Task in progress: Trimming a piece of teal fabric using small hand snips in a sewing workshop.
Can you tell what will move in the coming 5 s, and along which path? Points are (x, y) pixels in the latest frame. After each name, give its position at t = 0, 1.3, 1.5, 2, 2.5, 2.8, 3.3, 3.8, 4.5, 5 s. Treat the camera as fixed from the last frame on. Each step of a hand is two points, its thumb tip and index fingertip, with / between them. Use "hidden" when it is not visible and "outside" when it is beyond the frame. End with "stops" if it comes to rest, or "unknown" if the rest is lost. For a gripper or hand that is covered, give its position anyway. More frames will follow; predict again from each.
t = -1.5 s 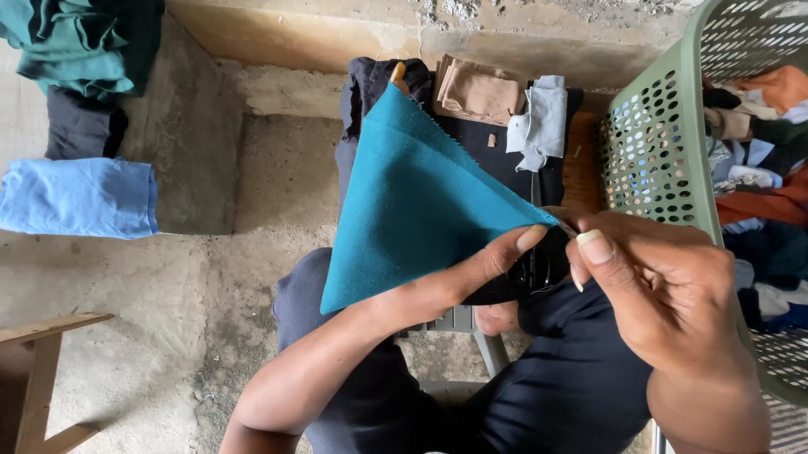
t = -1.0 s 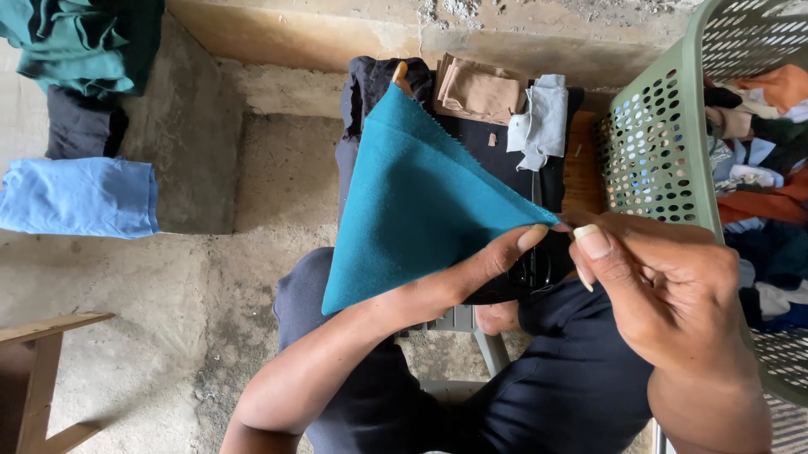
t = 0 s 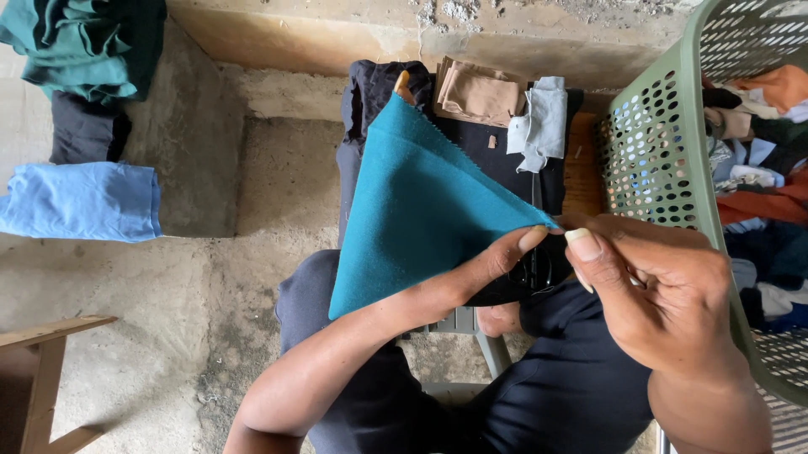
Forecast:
left hand: (532, 231)/(545, 236) (551, 233)/(486, 321) (547, 228)/(487, 317) (549, 230)/(493, 301) (547, 234)/(520, 278) (539, 238)/(527, 269) (539, 237)/(548, 248) (526, 239)/(552, 236) (539, 238)/(502, 302) (547, 237)/(489, 305)
right hand: (579, 236)/(604, 293) (580, 236)/(577, 283) (577, 238)/(587, 289) (581, 236)/(592, 290) (587, 235)/(593, 289) (580, 238)/(596, 293) (578, 237)/(609, 292) (584, 236)/(599, 291) (578, 237)/(607, 294) (578, 238)/(623, 296)

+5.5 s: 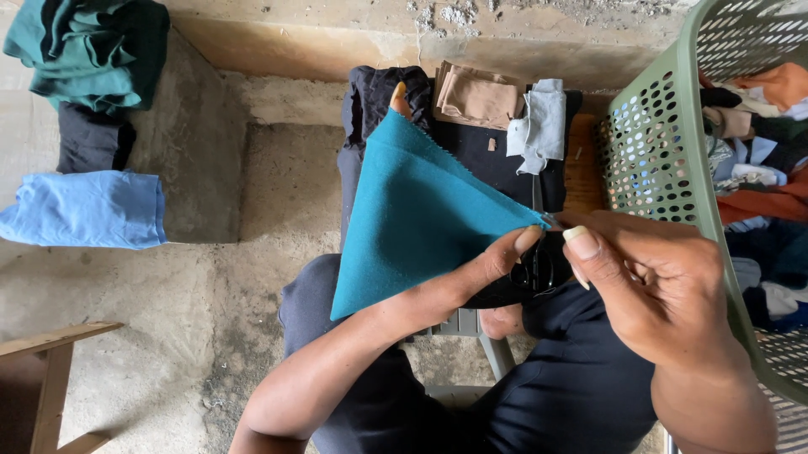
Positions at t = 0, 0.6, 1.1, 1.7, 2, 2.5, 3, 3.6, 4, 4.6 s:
teal fabric piece: (418, 216) (423, 219) (425, 219) (429, 222) (431, 223) (432, 224) (429, 222) (432, 226) (443, 228) (447, 224)
small metal thread snips: (562, 228) (558, 231) (556, 230) (556, 230) (556, 230) (556, 230) (563, 233) (590, 229) (608, 249) (624, 255)
left hand: (516, 246)/(554, 229) (539, 240)/(504, 304) (519, 252)/(563, 238) (514, 258)/(540, 232) (508, 245)/(541, 230) (520, 254)/(550, 231) (517, 255)/(545, 230) (492, 230)/(541, 236) (481, 225)/(542, 240) (529, 260)/(543, 223)
right hand: (576, 235)/(593, 289) (569, 239)/(602, 295) (569, 239)/(614, 296) (568, 239)/(598, 295) (568, 239)/(602, 296) (566, 238)/(618, 295) (573, 239)/(603, 298) (587, 245)/(563, 219) (556, 249)/(559, 230) (566, 238)/(571, 234)

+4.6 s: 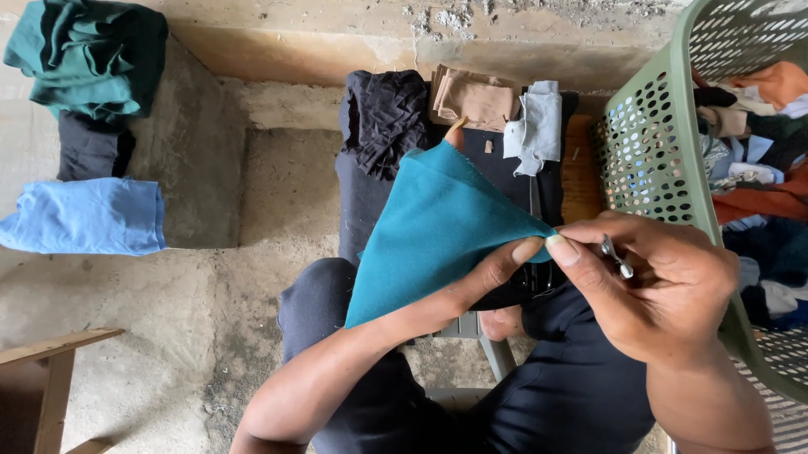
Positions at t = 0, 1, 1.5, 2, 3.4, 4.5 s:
teal fabric piece: (441, 228) (451, 221) (459, 204) (439, 199) (429, 217) (437, 214)
small metal thread snips: (615, 257) (626, 257) (632, 264) (629, 269) (633, 252) (636, 264)
left hand: (522, 263)/(535, 226) (498, 269)/(522, 239) (451, 230)/(458, 183) (509, 236)/(499, 228) (506, 260)/(511, 237) (514, 262)/(524, 237)
right hand: (557, 241)/(562, 237) (567, 250)/(575, 244) (574, 259)/(583, 258) (568, 263)/(576, 268) (576, 241)/(581, 235) (577, 257)/(585, 222)

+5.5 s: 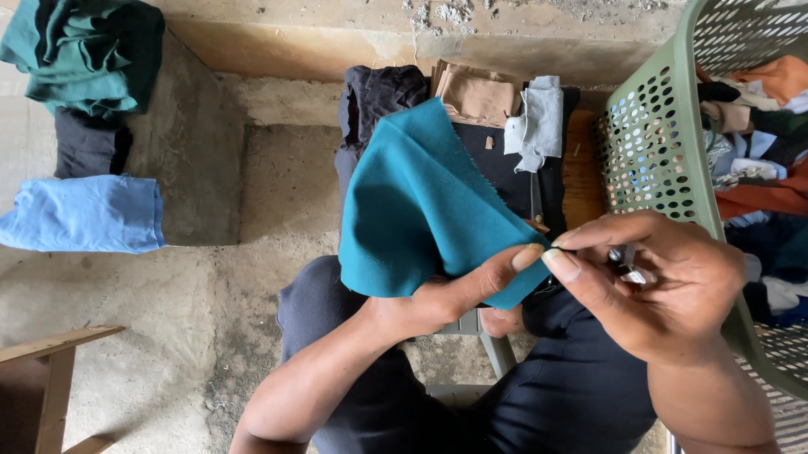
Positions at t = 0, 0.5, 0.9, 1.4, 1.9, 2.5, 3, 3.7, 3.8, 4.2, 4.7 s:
teal fabric piece: (429, 208) (426, 206) (429, 200) (427, 199) (436, 213) (447, 232) (448, 241) (452, 234) stops
small metal thread snips: (629, 264) (639, 270) (639, 280) (648, 280) (640, 263) (555, 238) stops
left hand: (541, 261)/(492, 309) (520, 258)/(522, 248) (520, 254)/(495, 273) (532, 252)/(481, 322) (542, 266)/(489, 323) (531, 249)/(486, 330) (522, 245)/(501, 255) (525, 244)/(498, 267) (537, 249)/(476, 308) (544, 250)/(479, 323) (541, 252)/(480, 316)
right hand: (553, 255)/(567, 238) (585, 264)/(578, 225) (553, 291)/(585, 220) (556, 288)/(596, 206) (586, 265)/(585, 223) (573, 256)/(531, 227) (573, 250)/(567, 286) (574, 249)/(547, 261) (574, 249)/(563, 285) (576, 255)/(543, 269) (575, 255)/(535, 250)

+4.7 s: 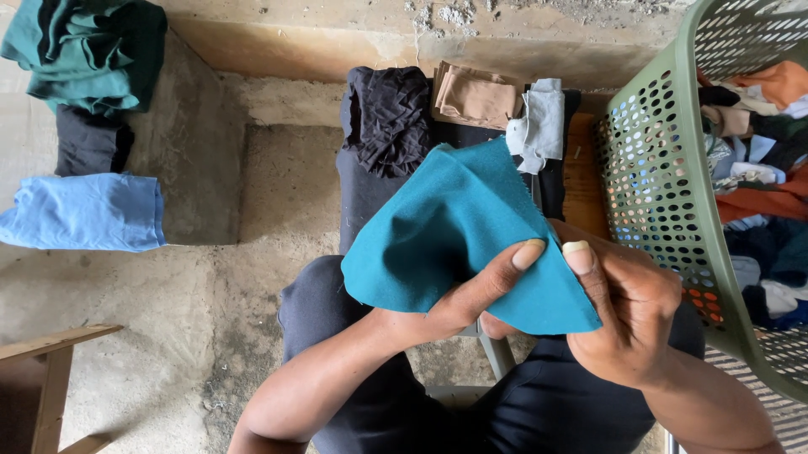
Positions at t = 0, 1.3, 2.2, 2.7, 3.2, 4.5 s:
teal fabric piece: (462, 236) (465, 234) (470, 236) (459, 232) (460, 212) (456, 228)
small metal thread snips: (559, 241) (559, 238) (562, 237) (636, 237) (603, 267) (565, 245)
left hand: (549, 251)/(486, 314) (535, 246)/(506, 266) (551, 249)/(492, 299) (531, 247)/(526, 219) (527, 229)/(518, 236) (549, 252)/(500, 299)
right hand: (580, 255)/(539, 250) (577, 254)/(536, 235) (579, 250)/(543, 255) (626, 253)/(624, 213) (567, 245)/(568, 241) (578, 262)/(569, 219)

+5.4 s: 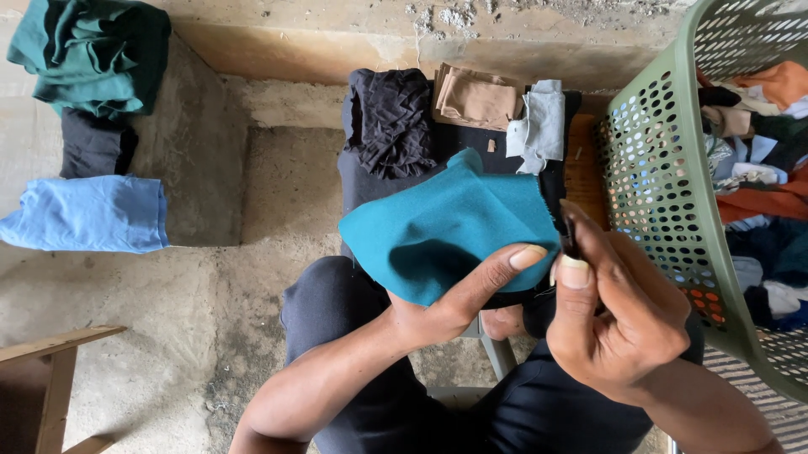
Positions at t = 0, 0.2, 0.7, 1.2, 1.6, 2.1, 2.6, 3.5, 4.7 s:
teal fabric piece: (454, 230) (455, 229) (455, 230) (449, 230) (450, 229) (451, 231) (451, 231) (462, 230) (432, 185)
small metal thread snips: (569, 242) (561, 247) (561, 247) (561, 244) (561, 242) (560, 242) (584, 240) (623, 237) (613, 257)
left hand: (546, 251)/(490, 316) (546, 252)/(494, 318) (546, 254)/(498, 312) (544, 250)/(493, 317) (543, 251)/(498, 308) (544, 253)/(497, 323) (536, 246)/(497, 299) (543, 254)/(506, 277) (521, 243)/(516, 231)
right hand: (578, 258)/(572, 218) (572, 260)/(561, 217) (571, 262)/(563, 218) (572, 260)/(564, 218) (573, 257)/(564, 221) (571, 261)/(562, 224) (588, 255)/(573, 220) (572, 241)/(582, 229) (556, 254)/(569, 233)

